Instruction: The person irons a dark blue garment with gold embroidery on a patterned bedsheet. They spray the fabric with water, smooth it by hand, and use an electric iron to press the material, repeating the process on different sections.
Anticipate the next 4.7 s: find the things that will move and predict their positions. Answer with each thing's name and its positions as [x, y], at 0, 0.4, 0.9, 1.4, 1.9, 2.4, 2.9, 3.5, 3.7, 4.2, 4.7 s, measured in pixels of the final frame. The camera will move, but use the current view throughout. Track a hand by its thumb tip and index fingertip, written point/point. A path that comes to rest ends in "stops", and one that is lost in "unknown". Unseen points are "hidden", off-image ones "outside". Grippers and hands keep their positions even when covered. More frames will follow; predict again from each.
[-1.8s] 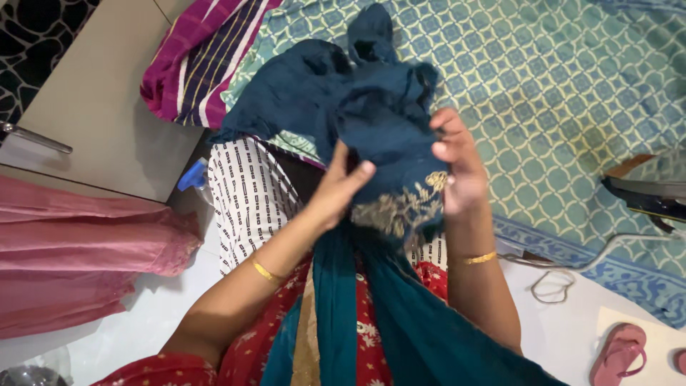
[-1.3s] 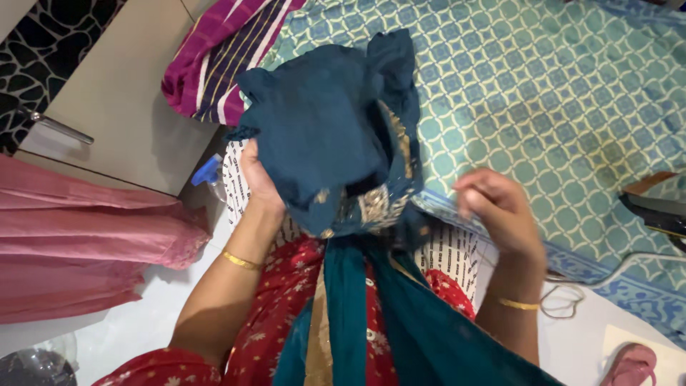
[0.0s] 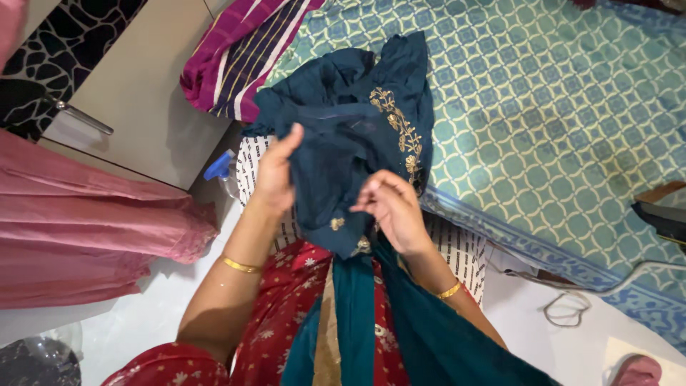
dark blue garment with gold embroidery: [348, 139] [342, 146] [343, 148] [405, 157] [367, 149] [336, 160] [330, 159] [524, 131] [527, 160] [458, 177] [492, 257]
left hand: [297, 130]/[315, 122] [303, 162]/[335, 154] [314, 156]/[340, 145] [361, 166]/[375, 117] [370, 176]/[370, 157] [280, 150]/[288, 157] [269, 159]/[279, 174] [366, 180]/[367, 146] [390, 207]/[395, 157] [331, 164]/[349, 169] [445, 127]/[433, 118]
right hand: [376, 181]/[371, 185] [368, 180]/[386, 140] [365, 193]/[370, 163] [537, 155]/[525, 155] [437, 150]/[427, 147] [358, 234]/[349, 219] [371, 156]/[400, 109] [656, 159]/outside [527, 157]/[594, 152] [480, 191]/[497, 180] [629, 293]/[654, 298]

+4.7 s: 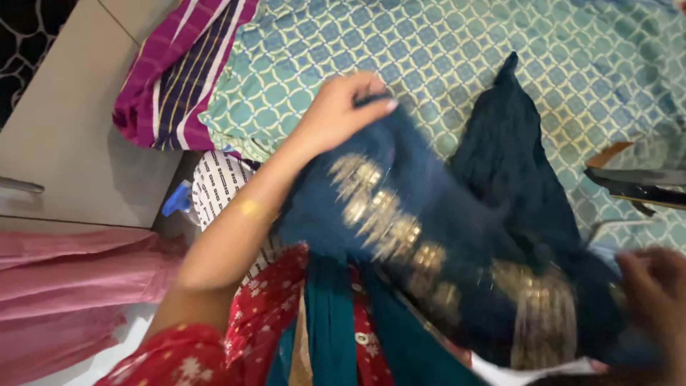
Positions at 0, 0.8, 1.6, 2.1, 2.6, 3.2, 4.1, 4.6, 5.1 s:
dark blue garment with gold embroidery: [461, 231] [428, 190] [441, 208] [441, 211] [434, 217] [432, 218] [428, 215] [433, 212] [437, 215]
left hand: [388, 112]/[376, 104] [330, 166]/[329, 160] [376, 155]/[382, 147] [366, 168]/[361, 155] [366, 175]/[361, 163] [361, 170]/[357, 159] [358, 172]/[355, 162] stops
right hand: [598, 241]/[622, 240] [424, 139]/[430, 134] [440, 178]/[437, 172] [426, 210]/[449, 175] [428, 165]/[435, 158] [414, 168]/[422, 161] [422, 163]/[426, 163] [445, 160]/[444, 157] [468, 166]/[471, 159]

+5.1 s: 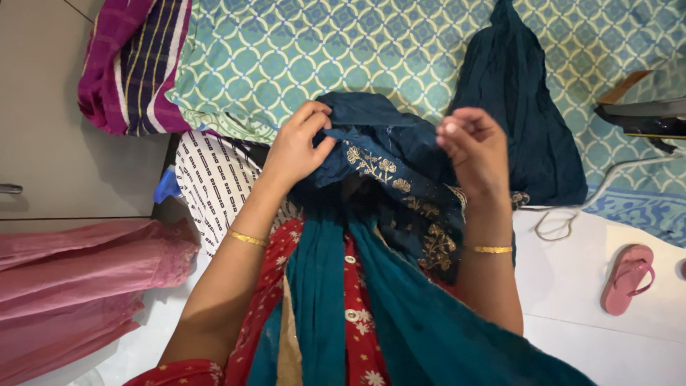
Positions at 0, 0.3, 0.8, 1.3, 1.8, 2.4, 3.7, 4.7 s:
dark blue garment with gold embroidery: [423, 182] [426, 184] [426, 185] [427, 186] [429, 184] [427, 184] [413, 162] [394, 168]
left hand: [331, 138]/[324, 128] [329, 137]/[323, 126] [330, 136]/[324, 126] [411, 146]/[422, 123] [405, 134]/[408, 123] [403, 128]/[400, 126] [290, 147]/[291, 141] [295, 171]/[275, 148]
right hand: [456, 123]/[459, 114] [474, 123]/[480, 115] [438, 148]/[441, 142] [455, 132]/[455, 132] [451, 181]/[448, 174] [508, 131]/[495, 136] [340, 143]/[323, 144] [364, 121]/[382, 103]

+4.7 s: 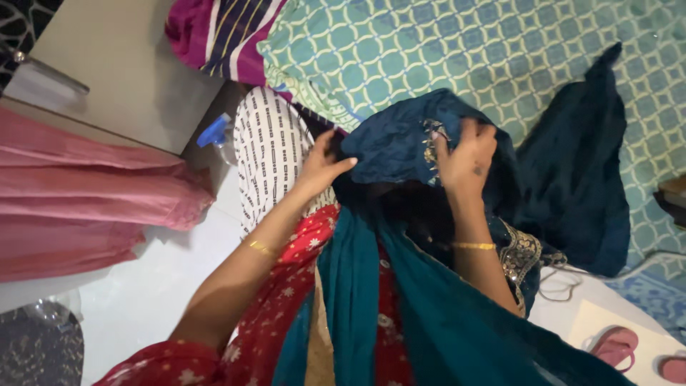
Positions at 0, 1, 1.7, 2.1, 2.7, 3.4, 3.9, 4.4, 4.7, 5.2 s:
dark blue garment with gold embroidery: [450, 188] [507, 189] [481, 148] [483, 150] [480, 150] [482, 153] [484, 154] [480, 145] [479, 146] [474, 144]
left hand: [351, 160]/[335, 132] [373, 128]/[358, 114] [354, 70]/[346, 74] [351, 63]/[330, 35] [336, 73]/[326, 52] [334, 42]/[316, 11] [328, 44]/[317, 22] [418, 132]/[420, 122] [415, 133]/[416, 113] [408, 148]/[409, 135]
right hand: [438, 134]/[461, 122] [668, 180]/outside [499, 97]/[508, 97] [495, 90]/[500, 120] [492, 75]/[504, 90] [449, 86]/[457, 68] [407, 117]/[428, 62] [413, 96]/[424, 59] [412, 95]/[422, 58] [405, 100]/[421, 57]

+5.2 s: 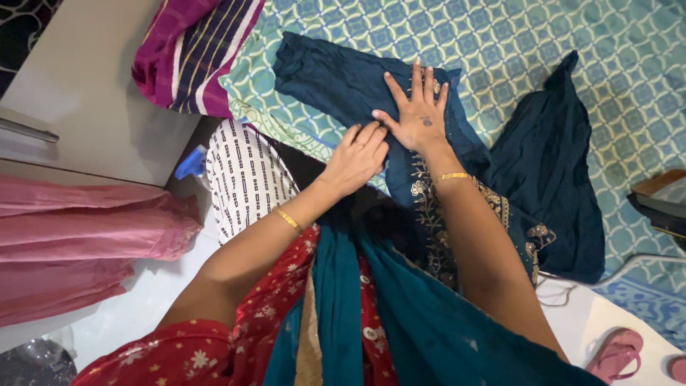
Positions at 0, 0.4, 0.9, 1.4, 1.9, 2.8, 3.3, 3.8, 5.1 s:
dark blue garment with gold embroidery: [439, 155] [441, 152] [443, 156] [449, 151] [451, 146] [448, 168] stops
clear spray bottle with blue nozzle: [199, 173] [199, 173] [199, 173] [199, 173] [199, 173] [185, 166] [190, 206] [399, 221] [396, 204]
left hand: [380, 161]/[379, 148] [383, 160]/[385, 148] [323, 69]/[300, 59] [309, 65]/[304, 35] [307, 78]/[284, 30] [192, 166]/[177, 150] [206, 197]/[180, 154] [356, 100]/[361, 74] [333, 102]/[289, 61]
right hand: [375, 113]/[388, 72] [379, 114]/[384, 87] [349, 136]/[378, 72] [349, 136]/[378, 74] [348, 134]/[377, 73] [341, 128]/[365, 79] [231, 243]/[250, 164] [380, 191]/[389, 172] [375, 174]/[384, 165]

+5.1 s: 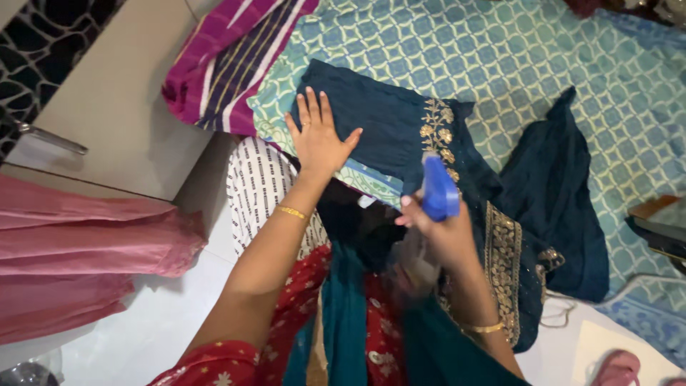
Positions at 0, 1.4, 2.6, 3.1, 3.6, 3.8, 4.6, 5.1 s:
clear spray bottle with blue nozzle: [426, 231] [543, 339] outside outside [545, 343] [537, 321] [479, 240] [360, 225]
left hand: [360, 131]/[319, 93] [365, 134]/[330, 96] [366, 135]/[331, 96] [439, 186]/[442, 143] [437, 200]/[443, 166] [431, 203]/[441, 173] [472, 250]/[476, 230] [358, 238]/[357, 215]
right hand: [407, 201]/[413, 193] [556, 280]/[532, 278] [644, 360]/[642, 351] [632, 369]/[632, 361] [565, 317]/[563, 299] [536, 291]/[532, 284] [479, 222]/[501, 197] [369, 241]/[370, 214]

